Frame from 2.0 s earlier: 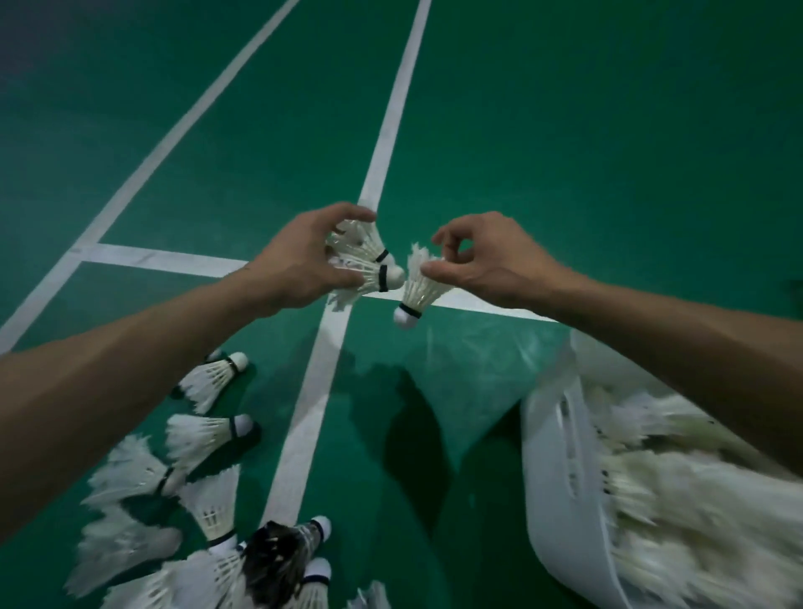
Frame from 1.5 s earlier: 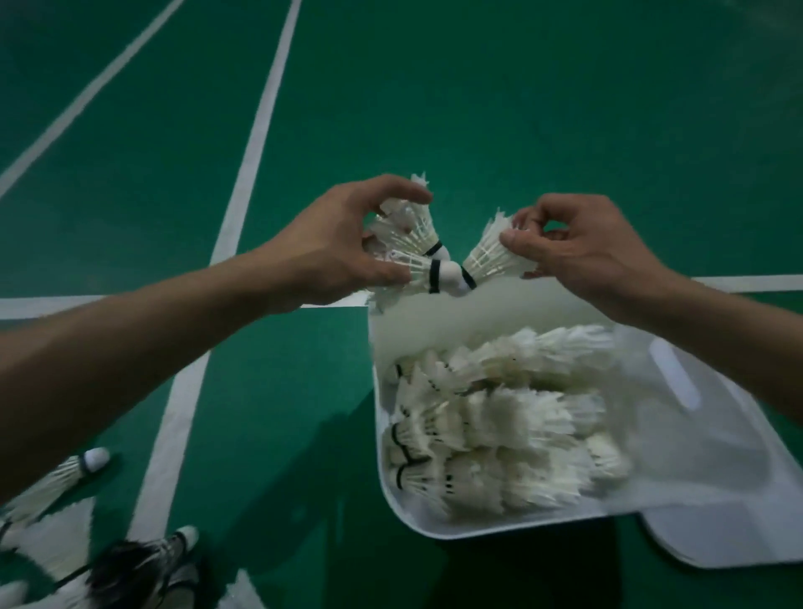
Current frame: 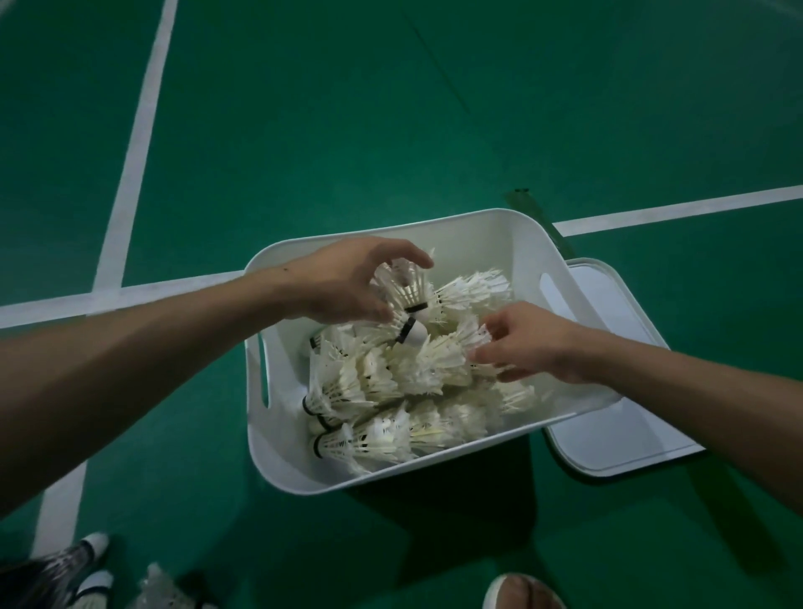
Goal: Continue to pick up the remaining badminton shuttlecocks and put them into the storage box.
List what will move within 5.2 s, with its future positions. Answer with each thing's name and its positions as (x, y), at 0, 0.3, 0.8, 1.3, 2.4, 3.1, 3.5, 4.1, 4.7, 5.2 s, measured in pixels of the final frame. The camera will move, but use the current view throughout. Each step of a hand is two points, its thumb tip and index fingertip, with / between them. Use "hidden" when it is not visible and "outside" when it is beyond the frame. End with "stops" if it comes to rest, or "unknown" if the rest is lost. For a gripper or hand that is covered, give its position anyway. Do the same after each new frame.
white feather shuttlecock: (462, 345) (459, 357) (466, 368) hidden hidden hidden hidden hidden hidden hidden
white feather shuttlecock: (408, 286) (432, 297) (444, 304) (476, 312) (506, 327) (472, 344) (466, 358) hidden hidden hidden
white feather shuttlecock: (394, 324) (411, 331) (408, 335) (444, 329) (373, 354) (363, 346) (408, 324) (503, 312) (521, 306) (520, 304)
left hand: (398, 314)/(435, 259) (423, 320)/(459, 260) (421, 322)/(473, 266) (444, 323)/(510, 277) (404, 342)/(469, 332) (387, 346)/(462, 317) (422, 313)/(472, 271) (492, 307)/(498, 259) (435, 405)/(528, 348) (426, 399)/(506, 348)
right hand: (464, 354)/(466, 347) (470, 363)/(471, 344) (479, 342)/(480, 279) (465, 322)/(468, 281) (499, 328)/(492, 291) (484, 347)/(476, 313) (490, 327)/(493, 292) (482, 321)/(495, 274) (509, 306)/(507, 265) (515, 306)/(509, 269)

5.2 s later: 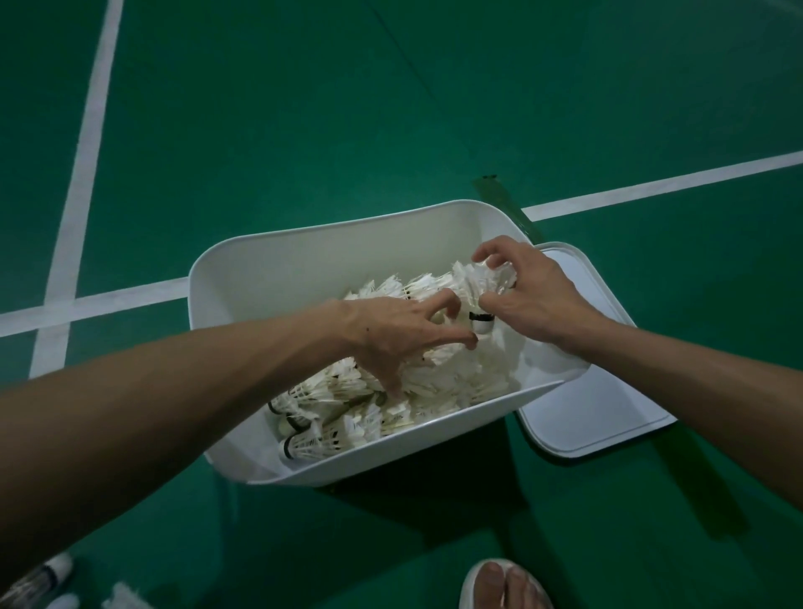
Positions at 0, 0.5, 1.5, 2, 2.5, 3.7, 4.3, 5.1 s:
white feather shuttlecock: (483, 294) (464, 321) (458, 332) (461, 342) (454, 357) hidden hidden hidden
left hand: (396, 394)/(474, 338) (394, 367)/(457, 300) (329, 402)/(424, 328) (333, 404)/(420, 336) (367, 371)/(400, 297) outside outside outside
right hand: (479, 296)/(472, 258) (466, 302)/(457, 300) (463, 351)/(462, 315) (466, 371)/(462, 335) (453, 338)/(478, 310) outside outside outside

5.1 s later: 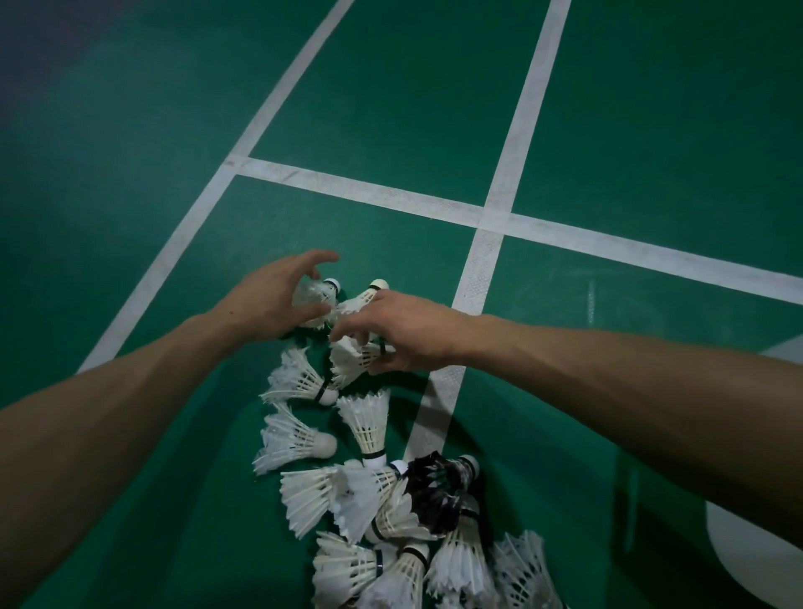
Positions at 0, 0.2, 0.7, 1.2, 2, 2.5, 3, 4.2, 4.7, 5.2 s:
white feather shuttlecock: (354, 358) (355, 361) (396, 357) (456, 328) (750, 255) outside outside outside outside outside
white feather shuttlecock: (359, 304) (359, 304) (370, 306) (384, 278) (620, 324) outside outside outside outside outside
white feather shuttlecock: (317, 298) (327, 300) (337, 327) (350, 315) (608, 276) outside outside outside outside hidden
left hand: (331, 304)/(337, 252) (339, 305)/(354, 261) (311, 332)/(378, 315) (361, 299)/(374, 275) (625, 293)/(606, 287) outside outside outside outside outside
right hand: (367, 369)/(330, 330) (367, 370)/(319, 328) (390, 364)/(367, 334) (449, 332)/(461, 308) (746, 254)/(764, 189) outside outside outside outside outside

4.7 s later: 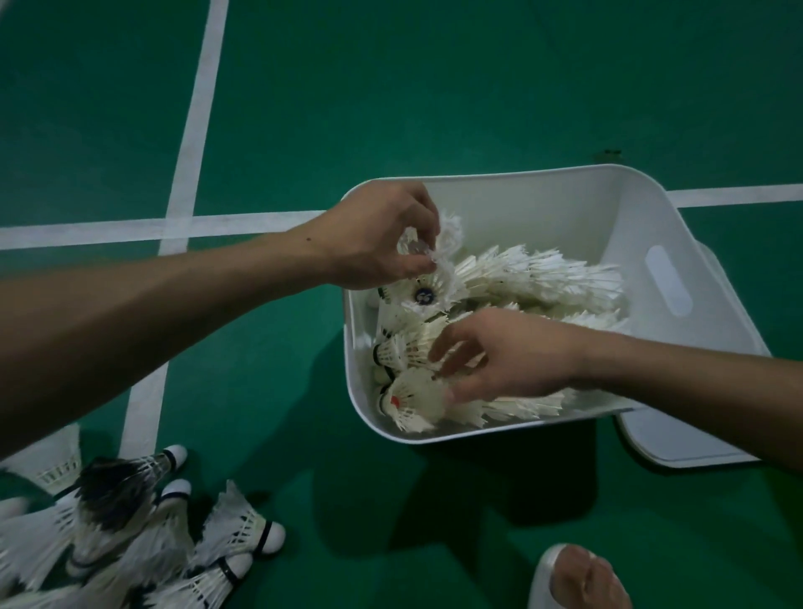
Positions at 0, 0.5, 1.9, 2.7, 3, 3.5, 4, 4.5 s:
white feather shuttlecock: (424, 286) (449, 305) (419, 402) (414, 409) (414, 409) hidden hidden hidden
white feather shuttlecock: (438, 240) hidden (441, 257) (479, 343) (453, 389) (442, 404) (435, 403) (436, 398)
left hand: (439, 260)/(429, 254) (468, 283)/(441, 276) (437, 262)/(432, 251) (434, 299)/(431, 281) (430, 309)/(429, 293) (438, 315)/(432, 296) (444, 309)/(436, 292) (435, 310)/(433, 284)
right hand: (439, 395)/(426, 360) (421, 344)/(451, 258) (446, 413)/(459, 370) (476, 385)/(454, 308) (449, 423)/(420, 335) (460, 417)/(434, 353) (453, 422)/(438, 370) (464, 346)/(474, 321)

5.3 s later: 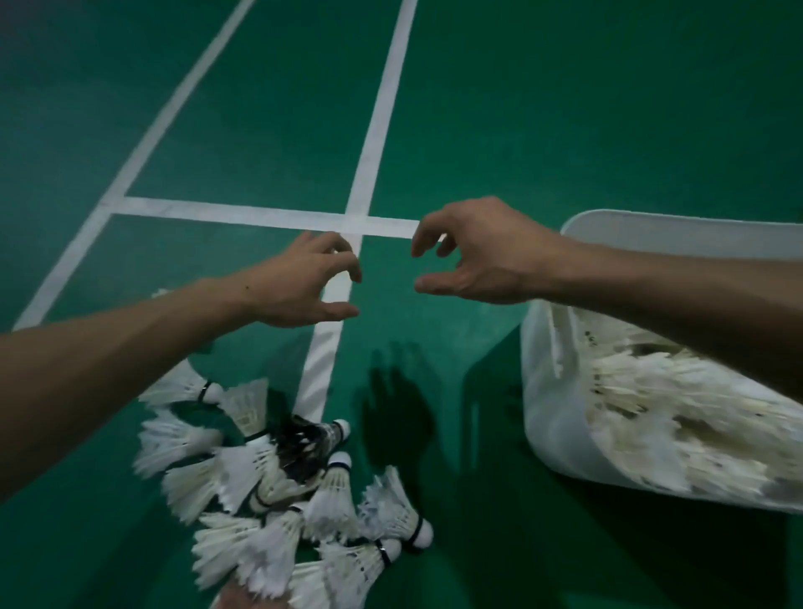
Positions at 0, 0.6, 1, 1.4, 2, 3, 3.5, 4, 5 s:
white feather shuttlecock: hidden (170, 322) (187, 346) (210, 327) (390, 194) (784, 271) (771, 280) (779, 286) outside
white feather shuttlecock: (182, 385) (182, 385) (184, 396) (205, 378) (367, 263) (699, 335) (667, 365) (678, 356) (681, 374)
white feather shuttlecock: (247, 408) (247, 408) (247, 408) (265, 376) (438, 246) (786, 452) (719, 453) (697, 453) (719, 452)
left hand: (357, 313)/(356, 282) (185, 339)/(181, 307) (196, 404)/(201, 346) (213, 381)/(216, 328) (385, 270)/(393, 179) (724, 334)/(752, 245) (705, 349)/(749, 253) (699, 357)/(754, 264) (710, 373)/(784, 317)
right hand: (410, 284)/(410, 255) (249, 338)/(251, 308) (225, 398)/(216, 359) (259, 368)/(235, 337) (458, 263)/(444, 209) outside/(794, 422) (741, 479)/(696, 405) (703, 476)/(672, 398) outside/(783, 297)

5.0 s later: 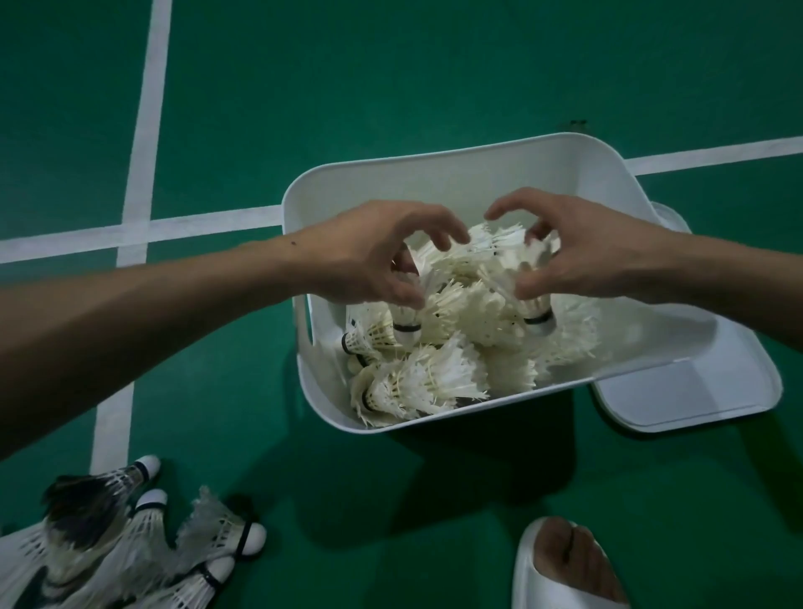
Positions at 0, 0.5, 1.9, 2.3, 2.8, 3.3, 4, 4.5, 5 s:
white feather shuttlecock: (531, 296) (495, 322) (471, 373) hidden hidden hidden hidden hidden hidden
white feather shuttlecock: (405, 311) (400, 310) (519, 283) (525, 322) (516, 356) (508, 370) (517, 362) hidden hidden
left hand: (431, 302)/(475, 235) (426, 293)/(450, 257) (486, 294)/(501, 239) (404, 392)/(510, 348) (416, 386)/(505, 338) (452, 380)/(515, 344) (432, 306)/(448, 236) (201, 238)/(193, 186) (69, 522)/(95, 442)
right hand: (503, 293)/(477, 216) (482, 341)/(455, 284) (517, 308)/(497, 220) (519, 354)/(510, 287) (525, 385)/(509, 334) (517, 398)/(508, 351) (481, 287)/(477, 232) (206, 223)/(215, 166) (82, 488)/(82, 434)

